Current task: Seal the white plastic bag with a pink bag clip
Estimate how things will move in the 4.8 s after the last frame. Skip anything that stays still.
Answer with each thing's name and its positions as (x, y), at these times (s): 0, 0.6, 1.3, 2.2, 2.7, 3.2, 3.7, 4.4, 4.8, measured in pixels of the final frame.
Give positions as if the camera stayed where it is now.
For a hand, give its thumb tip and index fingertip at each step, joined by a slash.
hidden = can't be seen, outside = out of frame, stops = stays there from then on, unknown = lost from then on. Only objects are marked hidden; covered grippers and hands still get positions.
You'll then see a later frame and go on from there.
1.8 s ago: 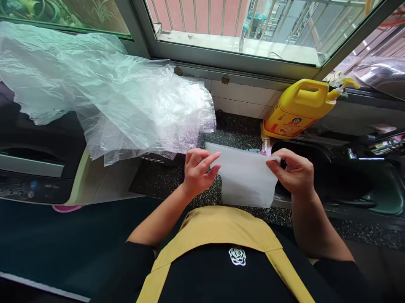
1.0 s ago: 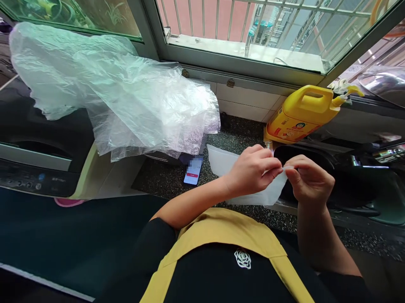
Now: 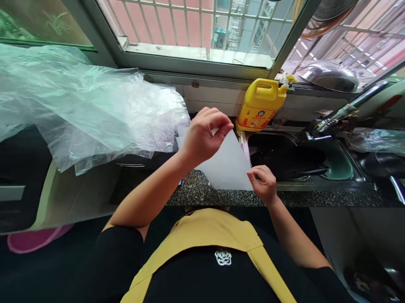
white plastic bag: (223, 164) (227, 165) (244, 157) (240, 143) (236, 142) (233, 144) (238, 142) (234, 140) (234, 147)
left hand: (233, 124)/(227, 133) (251, 137)/(245, 144) (204, 134)/(204, 136) (208, 128)/(201, 138) (215, 144)/(202, 137) (203, 129)/(183, 109) (230, 111)/(230, 118) (225, 107)/(225, 115) (217, 115)/(213, 113)
right hand: (249, 173)/(248, 175) (251, 163)/(252, 157) (276, 140)/(279, 146) (270, 135)/(274, 137) (265, 131)/(269, 132) (262, 135)/(266, 138) (253, 143)/(261, 144) (246, 149)/(255, 148) (248, 148)/(252, 154)

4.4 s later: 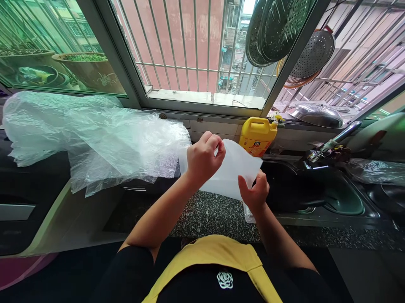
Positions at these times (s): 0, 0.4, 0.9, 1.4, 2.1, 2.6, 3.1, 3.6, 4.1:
white plastic bag: (228, 169) (228, 176) (224, 170) (221, 175) (221, 186) (219, 200) (219, 194) (221, 187) (223, 191)
left hand: (219, 143)/(219, 149) (213, 148)/(210, 146) (207, 152)/(207, 158) (215, 156)/(215, 156) (222, 166)/(222, 169) (226, 175)/(227, 180) (221, 175)/(220, 177) (219, 175)/(218, 180) (216, 175)/(216, 180)
right hand: (240, 177)/(247, 177) (240, 177)/(244, 183) (236, 177)/(238, 180) (221, 179)/(220, 183) (230, 176)/(229, 171) (231, 182)/(231, 178) (236, 175)/(241, 176) (245, 180)/(249, 182) (242, 183)/(250, 185)

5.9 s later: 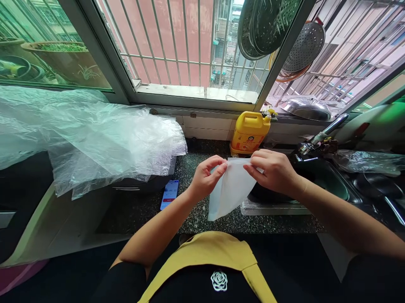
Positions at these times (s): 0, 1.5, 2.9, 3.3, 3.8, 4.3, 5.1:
white plastic bag: (231, 185) (236, 168) (236, 188) (236, 185) (229, 187) (222, 170) (196, 171)
left hand: (230, 164)/(229, 170) (208, 196)/(208, 192) (225, 186)/(225, 174) (220, 186)/(216, 184) (223, 178)/(221, 154) (206, 151)/(202, 151) (168, 147)/(169, 140)
right hand: (245, 165)/(255, 172) (251, 152)/(263, 159) (250, 175)/(256, 178) (254, 170)/(259, 174) (244, 168)/(249, 171) (252, 173)/(246, 156) (218, 189)/(209, 190)

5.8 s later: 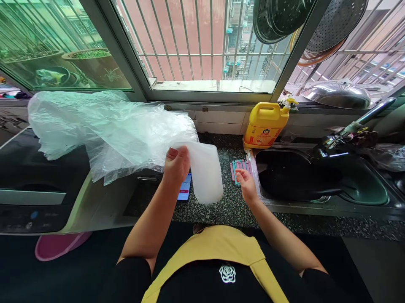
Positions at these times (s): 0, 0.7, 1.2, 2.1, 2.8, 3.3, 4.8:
white plastic bag: (204, 168) (215, 173) (220, 168) (211, 176) (204, 184) (209, 185) (213, 185)
left hand: (186, 147)/(185, 143) (198, 154)/(198, 147) (204, 149)/(201, 148) (215, 146)/(212, 151) (213, 150)/(210, 155) (225, 152)/(220, 157) (229, 151)/(225, 156)
right hand: (236, 173)/(235, 172) (230, 159)/(233, 167) (236, 157)/(243, 165) (237, 175)/(239, 174) (229, 183)/(230, 182) (217, 165)/(221, 172) (218, 164)/(222, 166)

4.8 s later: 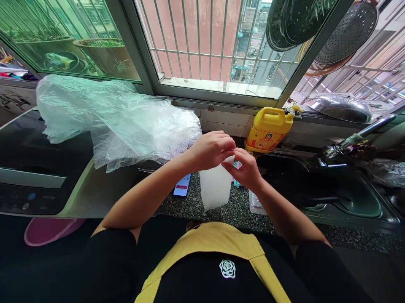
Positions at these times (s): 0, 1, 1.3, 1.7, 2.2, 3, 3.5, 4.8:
white plastic bag: (216, 182) (219, 176) (218, 176) (212, 167) (215, 165) (227, 168) (231, 165) (218, 192)
left hand: (235, 150)/(231, 154) (232, 154)/(221, 165) (227, 151)/(225, 154) (218, 143)/(214, 149) (207, 137)/(204, 142) (224, 169)/(223, 168) (217, 191)/(215, 190) (199, 200)/(205, 189)
right hand: (223, 162)/(227, 164) (228, 153)/(231, 151) (226, 150)/(229, 155) (229, 152)/(233, 155) (241, 146)/(244, 151) (233, 143)/(240, 147) (237, 140)/(243, 144) (223, 189)/(228, 192)

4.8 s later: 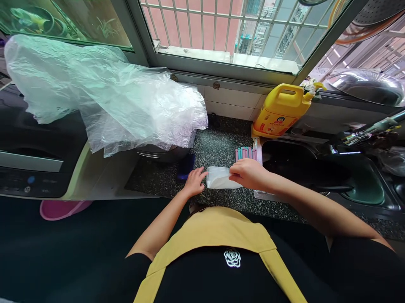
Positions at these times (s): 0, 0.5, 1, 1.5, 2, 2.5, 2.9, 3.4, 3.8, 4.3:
pink bag clip: (237, 155) (237, 155) (237, 155) (237, 155) (237, 155) (237, 155) (237, 155) (234, 143) (232, 138) (227, 139)
left hand: (202, 185)/(209, 174) (213, 176)/(224, 171) (220, 173)/(220, 174) (220, 170)/(220, 173) (219, 169)/(217, 172) (220, 170)/(218, 174) (219, 171)/(218, 175) (215, 172)/(215, 171) (217, 173)/(218, 173) (215, 173)/(218, 174)
right hand: (230, 176)/(235, 179) (229, 168)/(234, 173) (237, 154)/(235, 152) (238, 173)/(236, 177) (239, 169)/(239, 178) (234, 173)/(235, 183) (237, 156)/(237, 160) (232, 158)/(233, 158) (234, 157)/(236, 156) (231, 157)/(234, 158)

